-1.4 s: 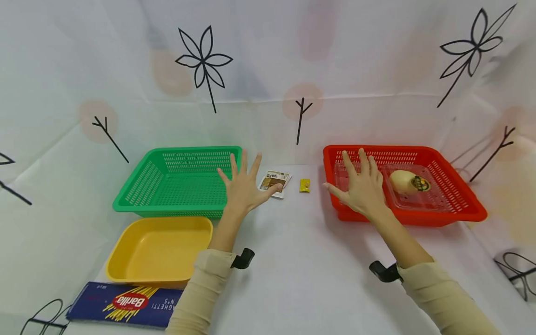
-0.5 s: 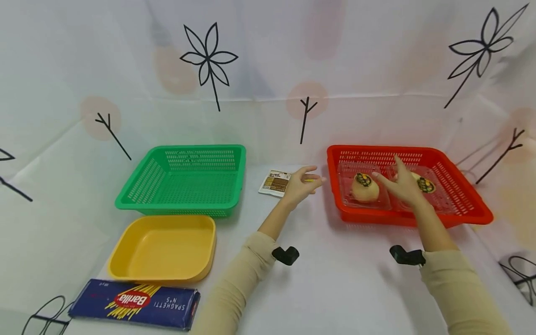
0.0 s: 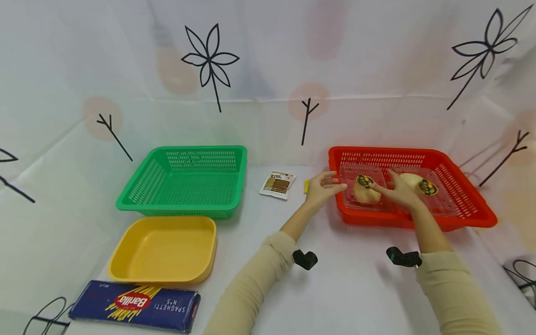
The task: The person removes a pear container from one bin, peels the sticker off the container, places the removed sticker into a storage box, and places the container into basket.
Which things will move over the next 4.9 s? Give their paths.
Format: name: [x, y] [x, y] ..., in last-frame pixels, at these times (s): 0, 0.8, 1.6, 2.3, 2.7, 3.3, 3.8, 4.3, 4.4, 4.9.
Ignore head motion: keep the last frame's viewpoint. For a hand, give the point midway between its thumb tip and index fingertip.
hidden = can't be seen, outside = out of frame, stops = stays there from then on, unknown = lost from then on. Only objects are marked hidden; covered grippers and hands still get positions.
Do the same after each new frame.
clear plastic container with a pear: [365, 188] [366, 188] [367, 188] [368, 187] [369, 182] [373, 175] [371, 173] [362, 181] [360, 183] [339, 192]
round black and yellow sticker: [365, 181] [365, 180] [367, 182] [370, 181] [375, 175] [376, 165] [372, 164] [361, 170] [357, 172] [337, 181]
left hand: [349, 179] [375, 177] [381, 183] [381, 186] [381, 183] [377, 180] [366, 180] [349, 187] [346, 189] [326, 200]
right hand: [389, 177] [390, 178] [391, 179] [392, 178] [397, 173] [407, 166] [408, 166] [398, 177] [395, 180] [371, 191]

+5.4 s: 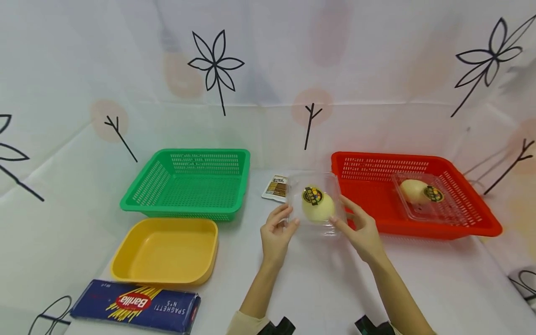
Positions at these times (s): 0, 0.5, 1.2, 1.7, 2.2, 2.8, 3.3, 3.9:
clear plastic container with a pear: [315, 204] [301, 214] [294, 232] [293, 243] stops
round black and yellow sticker: [312, 195] [299, 206] [293, 223] [291, 235] stops
left hand: [303, 216] [289, 226] [283, 244] [281, 254] [281, 254] [286, 236] [297, 229] [300, 234]
right hand: [344, 207] [328, 222] [320, 240] [317, 251] [318, 255] [318, 242] [316, 234] [316, 235]

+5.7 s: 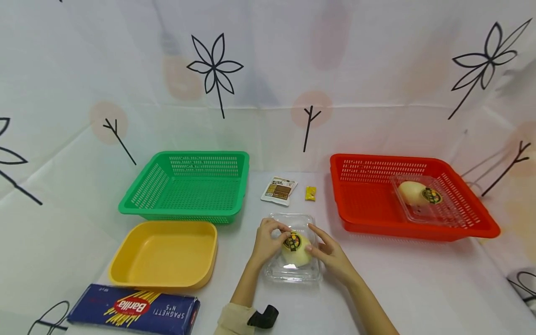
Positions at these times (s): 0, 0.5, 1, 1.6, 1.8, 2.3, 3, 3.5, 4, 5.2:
round black and yellow sticker: [292, 241] [291, 242] [291, 242] [292, 241] [291, 241] [290, 241] [288, 240] [288, 240] [287, 233] [223, 242]
left hand: [297, 233] [296, 233] [295, 233] [294, 234] [294, 234] [292, 234] [291, 234] [289, 232] [286, 231] [221, 242]

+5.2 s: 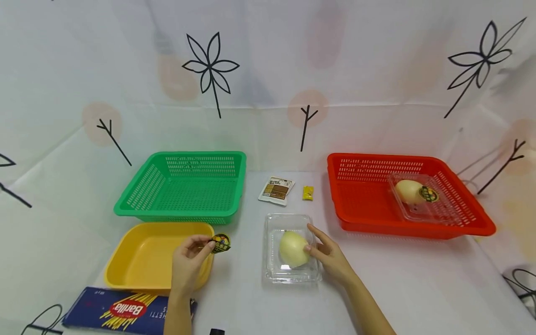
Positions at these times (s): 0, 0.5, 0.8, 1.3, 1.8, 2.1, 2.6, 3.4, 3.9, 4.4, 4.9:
round black and yellow sticker: [220, 243] [184, 243] [177, 247] [171, 246] stops
left hand: [219, 243] [182, 245] [175, 247] [170, 247] [172, 251] [172, 252] [169, 249] [162, 236] [176, 233] [223, 232] [254, 236]

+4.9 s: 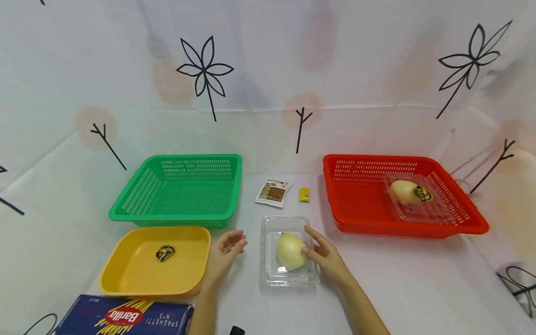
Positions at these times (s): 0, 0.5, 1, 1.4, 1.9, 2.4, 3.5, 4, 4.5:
clear plastic container with a pear: [289, 251] [289, 251] [289, 251] [288, 251] [287, 251] [286, 252] [263, 221] [247, 207] [228, 194]
left hand: [250, 239] [273, 243] [276, 246] [274, 252] [274, 260] [272, 263] [244, 233] [230, 221] [212, 207]

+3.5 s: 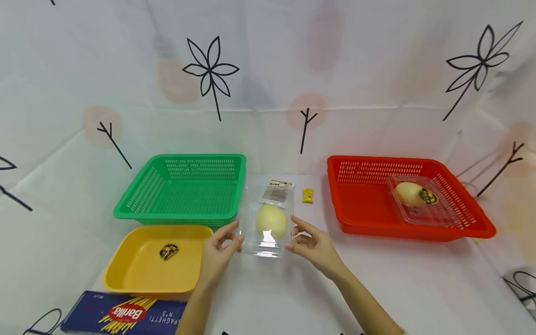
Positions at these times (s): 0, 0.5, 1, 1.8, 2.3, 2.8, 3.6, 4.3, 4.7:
clear plastic container with a pear: [266, 221] [251, 206] [232, 193] [210, 179] [202, 182] [195, 187] stops
left hand: [247, 233] [233, 220] [216, 207] [193, 190] [185, 189] [176, 190] [174, 187] stops
right hand: [296, 233] [279, 218] [262, 204] [237, 188] [226, 189] [215, 189] [216, 188] [207, 188] [210, 191]

